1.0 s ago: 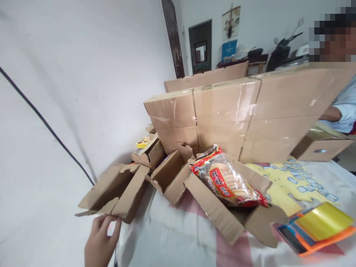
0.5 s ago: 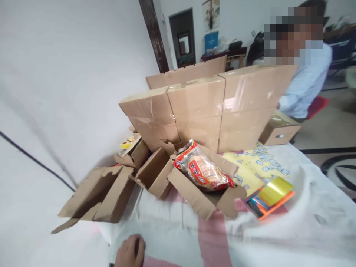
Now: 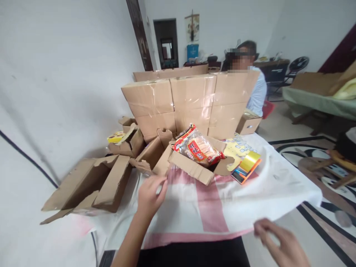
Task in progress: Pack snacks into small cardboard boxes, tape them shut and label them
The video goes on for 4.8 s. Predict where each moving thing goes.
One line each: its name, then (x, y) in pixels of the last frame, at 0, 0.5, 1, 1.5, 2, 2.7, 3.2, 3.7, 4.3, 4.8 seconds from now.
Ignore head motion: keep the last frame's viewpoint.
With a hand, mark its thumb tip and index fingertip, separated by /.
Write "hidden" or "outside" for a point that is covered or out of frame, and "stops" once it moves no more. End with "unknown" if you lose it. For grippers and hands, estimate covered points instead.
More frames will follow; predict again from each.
red and clear snack bag: (197, 148) (192, 151) (189, 162) (210, 160) stops
small taped cardboard box: (196, 163) (200, 173) (206, 171) stops
orange and blue tape dispenser with yellow roll: (247, 168) (247, 168) (247, 168) (247, 168) (247, 168) (246, 167) (249, 175) (257, 212) (275, 207) outside
left hand: (164, 180)/(167, 177) (195, 184)/(195, 170) (198, 193)/(197, 171) (193, 187)/(183, 161) (188, 167)/(180, 151) (211, 179)/(211, 163) (213, 178)/(212, 162) (251, 224)/(254, 225) (254, 253)/(246, 254) (197, 206)/(197, 207)
right hand: (250, 211)/(251, 218) (202, 150)/(201, 141) (199, 167)/(195, 162) (226, 163)/(223, 148) (229, 156)/(230, 143) (256, 160)/(260, 160) (248, 170)/(243, 167) (278, 205)/(251, 204) (305, 194)/(284, 201) outside

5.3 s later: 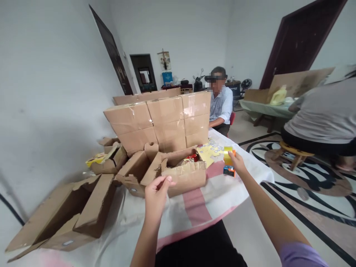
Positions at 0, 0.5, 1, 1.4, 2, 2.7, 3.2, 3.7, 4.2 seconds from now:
left hand: (171, 175)/(172, 178) (174, 175)/(174, 179) (180, 177)/(182, 183) (180, 180)/(182, 187) (192, 180)/(191, 174) (170, 167)/(165, 161) (177, 164)/(184, 156) (188, 175)/(181, 161) (187, 174)/(187, 165)
right hand: (228, 150)/(228, 154) (222, 151)/(229, 147) (224, 152)/(231, 148) (224, 153)/(231, 148) (201, 177)/(197, 178) (201, 151)/(204, 153) (200, 147)/(203, 152) (185, 154)/(188, 154) (186, 157)/(188, 158)

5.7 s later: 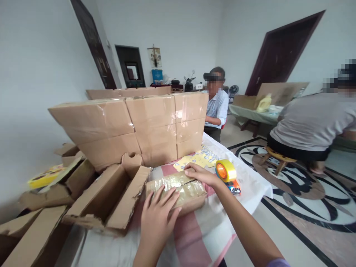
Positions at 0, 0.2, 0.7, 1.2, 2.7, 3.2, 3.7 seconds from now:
small taped cardboard box: (177, 194) (178, 197) (206, 159) (220, 140) (209, 134) stops
small cardboard box with notched flaps: (108, 199) (108, 199) (108, 199) (108, 199) hidden (147, 231) (157, 212)
right hand: (185, 175)/(185, 171) (206, 203)/(194, 173) unknown

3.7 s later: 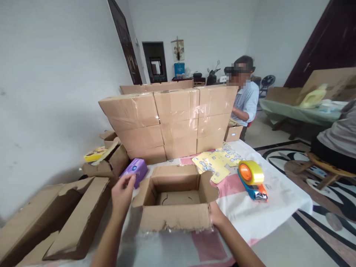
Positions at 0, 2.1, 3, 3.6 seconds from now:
small cardboard box with notched flaps: (176, 199) (173, 204) (181, 192) (181, 197)
purple packet: (135, 171) (173, 200) (178, 189) hidden
left hand: (136, 176)/(137, 175) (166, 197)/(165, 195) (154, 199)/(146, 183) (190, 209)/(185, 192)
right hand: (193, 219)/(193, 185) (191, 217)/(195, 181) (209, 180)/(209, 162) (248, 174)/(262, 165)

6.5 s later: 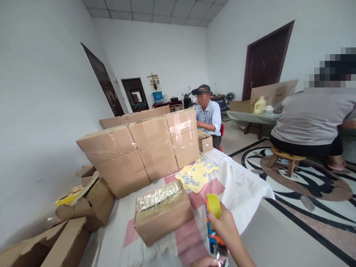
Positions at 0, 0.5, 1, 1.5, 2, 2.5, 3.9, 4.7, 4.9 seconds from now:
orange and blue tape dispenser with yellow roll: (215, 224) (214, 224) (219, 221) (223, 232) (217, 243) (212, 257) (213, 261) outside outside
right hand: (209, 211)/(211, 209) (208, 211)/(209, 206) (227, 206)/(221, 201) (232, 214)/(224, 206) (228, 217)/(217, 213) (223, 231)/(210, 234) (221, 230)/(211, 237) (225, 236)/(222, 235) (227, 246)/(222, 255)

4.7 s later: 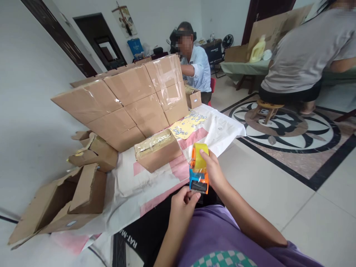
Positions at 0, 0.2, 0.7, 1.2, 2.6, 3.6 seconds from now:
orange and blue tape dispenser with yellow roll: (199, 168) (201, 173) (207, 137) (204, 128) stops
left hand: (197, 193)/(198, 198) (198, 197)/(201, 205) (161, 201)/(163, 201) (165, 195)/(169, 197) (156, 157)/(156, 150) (155, 152)/(146, 142)
right hand: (199, 149)/(198, 152) (199, 153)/(197, 160) (203, 128)/(204, 128) (192, 144)/(194, 142) (151, 142)/(151, 142) (147, 132)/(147, 136)

